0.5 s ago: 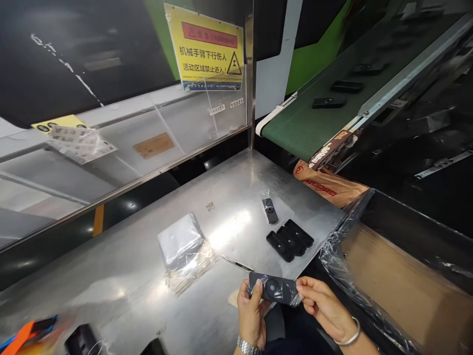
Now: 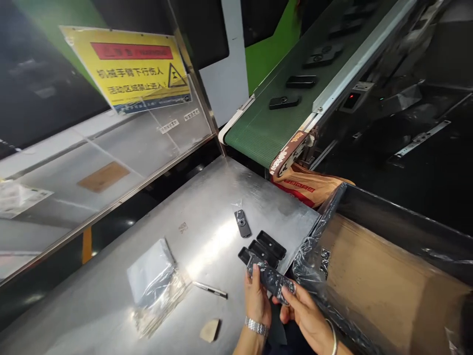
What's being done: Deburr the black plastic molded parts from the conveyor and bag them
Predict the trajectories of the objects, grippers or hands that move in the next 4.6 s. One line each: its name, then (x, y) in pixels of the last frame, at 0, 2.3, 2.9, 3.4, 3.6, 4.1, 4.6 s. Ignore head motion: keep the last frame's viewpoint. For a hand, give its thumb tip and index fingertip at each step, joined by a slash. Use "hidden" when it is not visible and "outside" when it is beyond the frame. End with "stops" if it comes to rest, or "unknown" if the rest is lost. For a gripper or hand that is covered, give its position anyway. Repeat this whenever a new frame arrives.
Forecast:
black molded part in clear bag: (271, 279) (327, 237) (328, 244) hidden hidden hidden hidden
black molded part in clear bag: (242, 223) (242, 223) (242, 223) (242, 223) (242, 223) (235, 221) (205, 302)
right hand: (287, 282)/(281, 280) (320, 235)/(319, 232) (350, 229)/(348, 228) (280, 228)/(274, 227) (254, 227)/(253, 227) (228, 219)/(231, 216) (197, 283)/(189, 312)

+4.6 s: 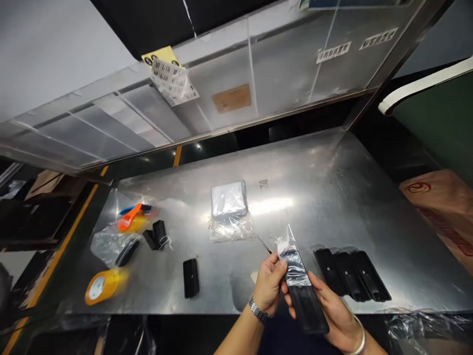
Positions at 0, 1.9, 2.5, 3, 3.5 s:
black molded part in clear bag: (303, 293) (264, 308) (266, 313) (261, 291) (266, 284)
right hand: (303, 270)/(288, 289) (272, 325)/(269, 318) (278, 324)/(264, 311) (271, 301)/(268, 295) (337, 344)/(332, 323)

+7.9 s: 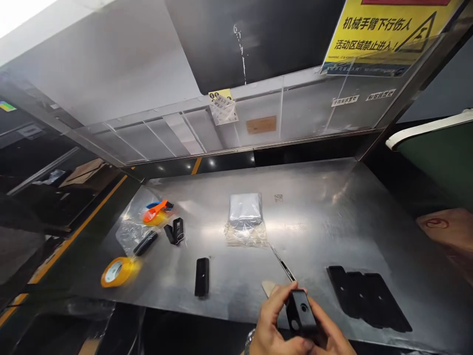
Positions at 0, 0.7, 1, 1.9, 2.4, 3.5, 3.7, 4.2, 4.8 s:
black plastic molded shell: (303, 316) (273, 295) (268, 291) (277, 299) (276, 302) (275, 297) (275, 290) (285, 306) (277, 301)
left hand: (312, 351)/(298, 286) (256, 283)/(267, 263) (254, 281)/(265, 261) (267, 298)/(268, 272) (261, 284)/(268, 273) (258, 277)/(278, 274) (279, 306)/(270, 267) (292, 319)/(280, 282) (266, 288)/(296, 298)

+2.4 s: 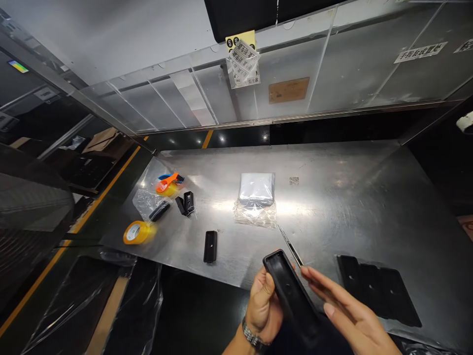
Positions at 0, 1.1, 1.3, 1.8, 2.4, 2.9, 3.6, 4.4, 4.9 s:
black plastic molded shell: (291, 294) (289, 288) (292, 282) (302, 301) (291, 291) (288, 292) (259, 316) (286, 346) (288, 347)
beige wedge-shaped pad: (272, 264) (272, 264) (272, 264) (272, 264) (272, 264) (272, 264) (266, 268) (312, 337) (309, 346)
left hand: (275, 273)/(283, 262) (271, 264)/(294, 264) (295, 301)/(286, 256) (307, 313)/(298, 275) (280, 277)/(313, 292) (276, 279)/(295, 272) outside/(263, 289) outside/(305, 335) outside/(308, 351)
right hand: (321, 304)/(305, 273) (304, 330)/(292, 331) unknown

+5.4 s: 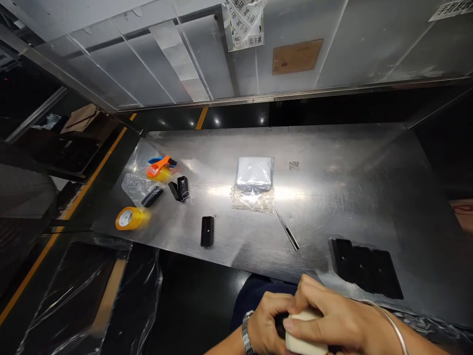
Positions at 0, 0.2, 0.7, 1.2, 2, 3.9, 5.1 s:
black plastic molded shell: (283, 324) (282, 327) (267, 309) (250, 288) (271, 295) (275, 286) (275, 288)
beige wedge-shaped pad: (305, 333) (310, 327) (298, 283) (271, 239) (277, 238) stops
left hand: outside/(302, 331) outside/(300, 329) outside/(285, 298) (270, 339)/(253, 267) (279, 296)/(267, 274) (252, 287)/(266, 254) (284, 287)/(274, 283)
right hand: outside/(291, 333) outside/(285, 322) (300, 293)/(277, 275) (266, 240)/(268, 234) (268, 266)/(281, 291) (290, 306)/(279, 273) unknown

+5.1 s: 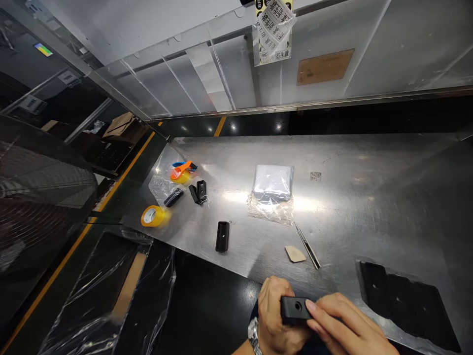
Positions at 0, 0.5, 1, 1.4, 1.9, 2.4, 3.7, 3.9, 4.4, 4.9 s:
black plastic molded shell: (297, 310) (217, 239) (188, 213) (194, 203) hidden hidden hidden hidden (167, 244) (173, 240)
black plastic molded shell: (194, 193) (194, 193) (194, 193) (194, 189) (179, 215) (191, 234) (201, 249) (199, 249) (206, 250) (207, 246)
black molded shell with string: (202, 191) (202, 191) (202, 191) (203, 186) (191, 210) (205, 234) (216, 255) (206, 257) (213, 261) (212, 258)

